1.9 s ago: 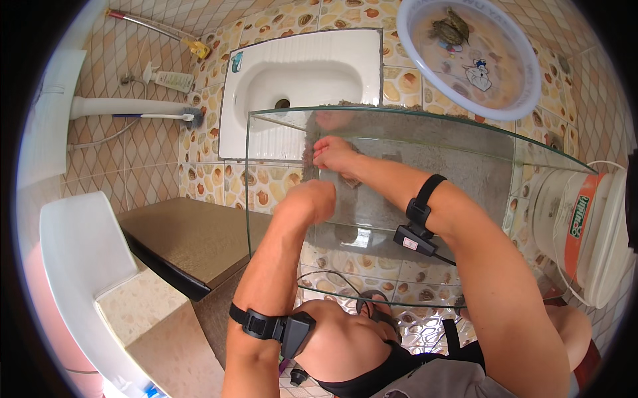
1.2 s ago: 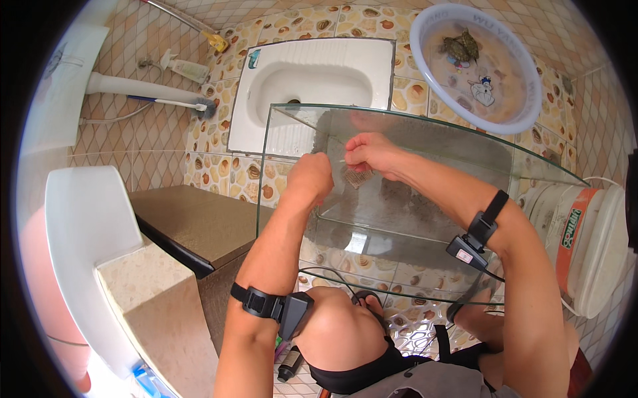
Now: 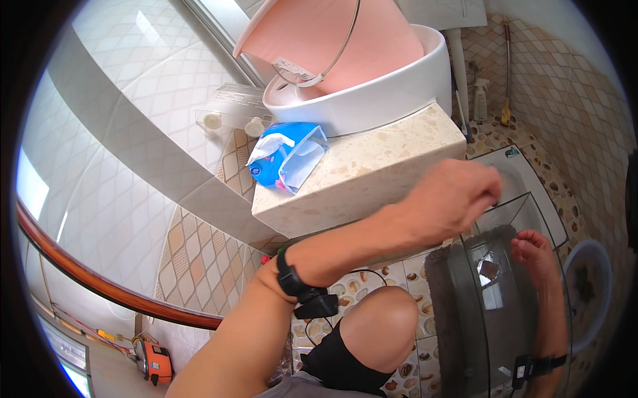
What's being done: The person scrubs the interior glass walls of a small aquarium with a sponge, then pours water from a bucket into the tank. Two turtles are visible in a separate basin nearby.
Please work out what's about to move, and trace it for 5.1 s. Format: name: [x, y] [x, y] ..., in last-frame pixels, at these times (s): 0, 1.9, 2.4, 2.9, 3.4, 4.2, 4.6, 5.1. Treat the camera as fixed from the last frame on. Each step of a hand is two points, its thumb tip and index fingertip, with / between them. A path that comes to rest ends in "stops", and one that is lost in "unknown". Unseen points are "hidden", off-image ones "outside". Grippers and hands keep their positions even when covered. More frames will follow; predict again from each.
left hand: [486, 196]/[489, 191] [516, 222]/[523, 215] [533, 174]/[535, 172] [533, 190]/[522, 192] [532, 190]/[522, 196] stops
right hand: [520, 241]/[520, 235] [520, 250]/[518, 245] [488, 268]/[492, 273] [478, 252]/[480, 258] [477, 250]/[480, 255] [489, 259]/[495, 249] [488, 253]/[495, 244] [489, 253]/[494, 245]

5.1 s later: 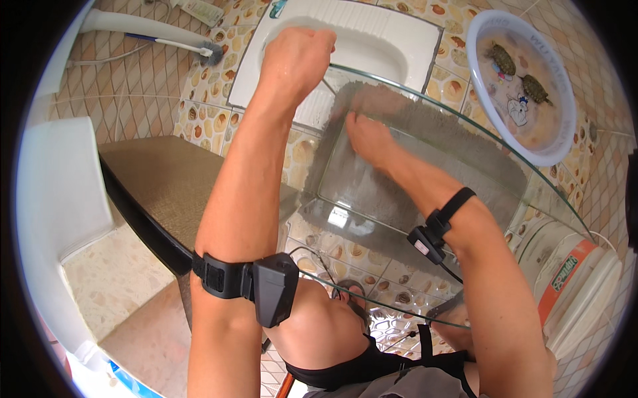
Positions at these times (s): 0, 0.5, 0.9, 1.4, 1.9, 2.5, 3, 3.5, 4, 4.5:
small brown mesh sponge pad: hidden hidden [347, 117] [345, 122] [343, 122] [340, 137] [346, 123] [346, 121] hidden hidden
right hand: [356, 132]/[354, 117] [356, 134]/[354, 123] [344, 127]/[341, 122] [347, 129]/[341, 120] [344, 131]/[339, 123] [348, 157]/[345, 138] [344, 138]/[343, 113] [356, 147]/[350, 125] [352, 150]/[347, 130] [360, 157]/[358, 133]

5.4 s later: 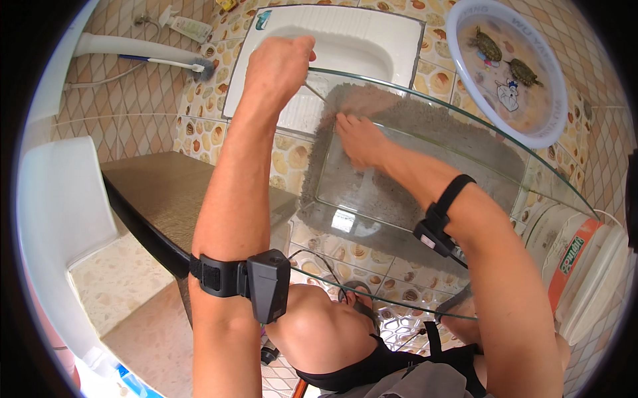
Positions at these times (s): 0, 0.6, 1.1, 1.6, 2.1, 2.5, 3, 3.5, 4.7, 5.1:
right hand: [353, 150]/[344, 126] [355, 151]/[343, 130] [333, 153]/[341, 150] [332, 157]/[339, 151] [346, 158]/[347, 153] [345, 157]/[343, 151] [338, 153]/[338, 149] [341, 155]/[344, 152] [335, 152]/[345, 148] [334, 152]/[344, 148]

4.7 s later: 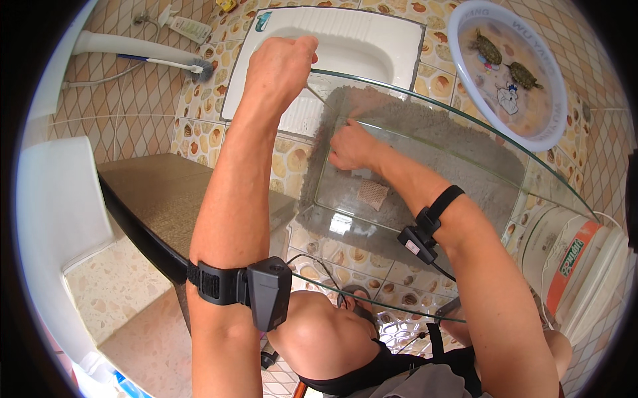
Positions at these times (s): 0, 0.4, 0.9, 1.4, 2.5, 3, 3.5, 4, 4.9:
right hand: [334, 156]/[345, 152] [333, 155]/[343, 151] [335, 159]/[347, 156] [348, 139]/[347, 120] [359, 144]/[357, 127] [357, 144]/[352, 123] [360, 150]/[348, 124] [356, 152]/[354, 126] [332, 151]/[339, 146]

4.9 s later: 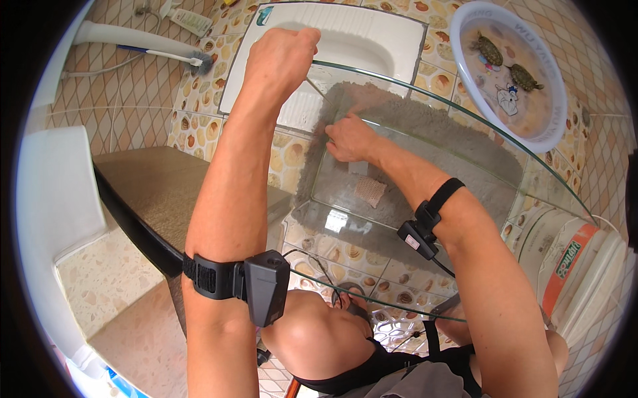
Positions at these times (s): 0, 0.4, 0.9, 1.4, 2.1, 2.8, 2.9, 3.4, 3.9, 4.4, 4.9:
right hand: [330, 147]/[337, 142] [332, 154]/[339, 147] [333, 149]/[335, 140] [339, 191]/[330, 186] [339, 192]/[335, 192] [347, 152]/[342, 145] [347, 147]/[343, 140] [346, 141]/[341, 132] [334, 187]/[328, 184] [330, 197]/[326, 196] [328, 197]/[322, 193]

